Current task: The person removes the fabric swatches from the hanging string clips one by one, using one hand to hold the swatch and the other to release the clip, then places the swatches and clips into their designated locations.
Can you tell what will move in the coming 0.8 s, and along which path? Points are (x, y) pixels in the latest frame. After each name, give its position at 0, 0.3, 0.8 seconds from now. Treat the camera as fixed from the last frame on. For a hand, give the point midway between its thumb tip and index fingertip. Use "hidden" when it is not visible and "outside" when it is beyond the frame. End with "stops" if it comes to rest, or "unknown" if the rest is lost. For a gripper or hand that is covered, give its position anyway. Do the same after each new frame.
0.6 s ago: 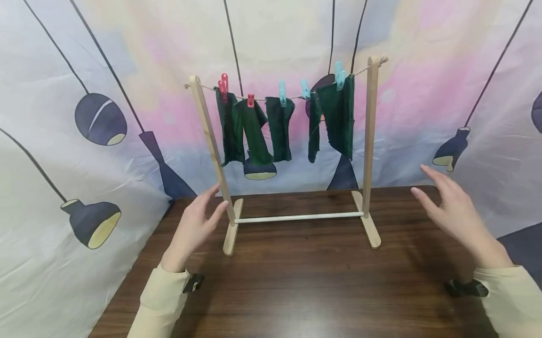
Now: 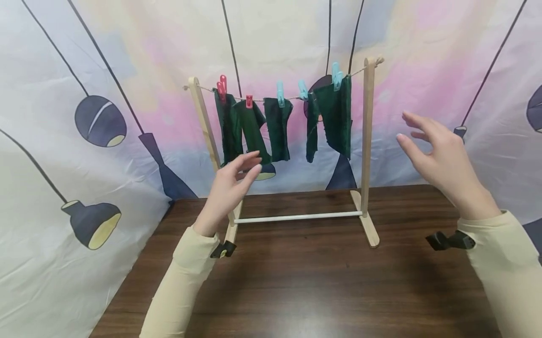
left hand: (253, 161) (274, 143) (300, 122)
right hand: (395, 125) (378, 101) (352, 78)

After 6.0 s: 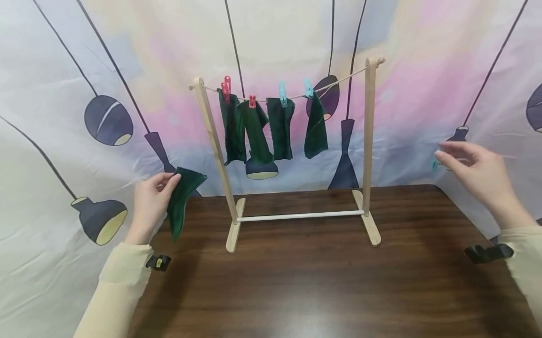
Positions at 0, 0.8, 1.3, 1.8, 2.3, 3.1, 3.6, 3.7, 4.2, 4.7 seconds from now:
dark green fabric swatch: (181, 199) (187, 239) (199, 245) (203, 249) (206, 253) stops
light blue clothespin: (437, 161) (430, 218) (413, 229) (403, 235) (402, 238) stops
left hand: (171, 176) (177, 218) (190, 223) (198, 226) (204, 232) (204, 239) (202, 233) (199, 230) (179, 201) (192, 193)
right hand: (436, 149) (429, 210) (407, 216) (395, 224) (391, 226) (386, 229) (391, 223) (393, 219) (405, 188) (408, 164)

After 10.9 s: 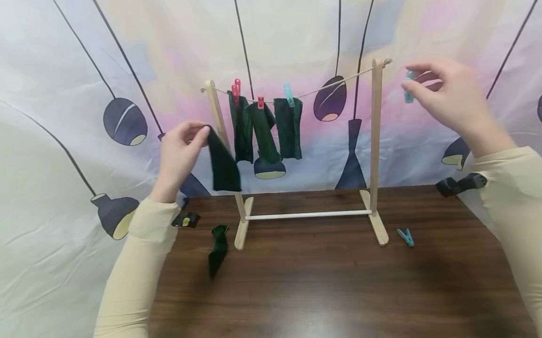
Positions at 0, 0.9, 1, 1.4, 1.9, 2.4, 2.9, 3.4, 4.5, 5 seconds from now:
dark green fabric swatch: (223, 164) (165, 200) (165, 207) (171, 228) (173, 248) (180, 246) (188, 242) (193, 241) (187, 247) (187, 247)
light blue clothespin: (409, 87) (449, 150) (446, 160) (444, 186) (441, 210) (436, 222) (429, 230) stops
left hand: (201, 126) (137, 170) (140, 179) (148, 203) (155, 224) (170, 220) (182, 221) (188, 225) (183, 214) (165, 183)
right hand: (399, 74) (443, 133) (440, 146) (439, 173) (434, 202) (429, 213) (421, 221) (418, 222) (417, 205) (430, 168)

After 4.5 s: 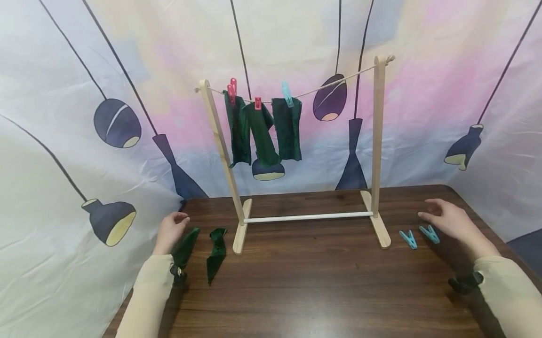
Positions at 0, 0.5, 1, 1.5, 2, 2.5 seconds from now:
left hand: (179, 218) (159, 187) (158, 178) (203, 161) (247, 148) (268, 133)
right hand: (420, 207) (434, 169) (444, 156) (394, 138) (354, 115) (319, 86)

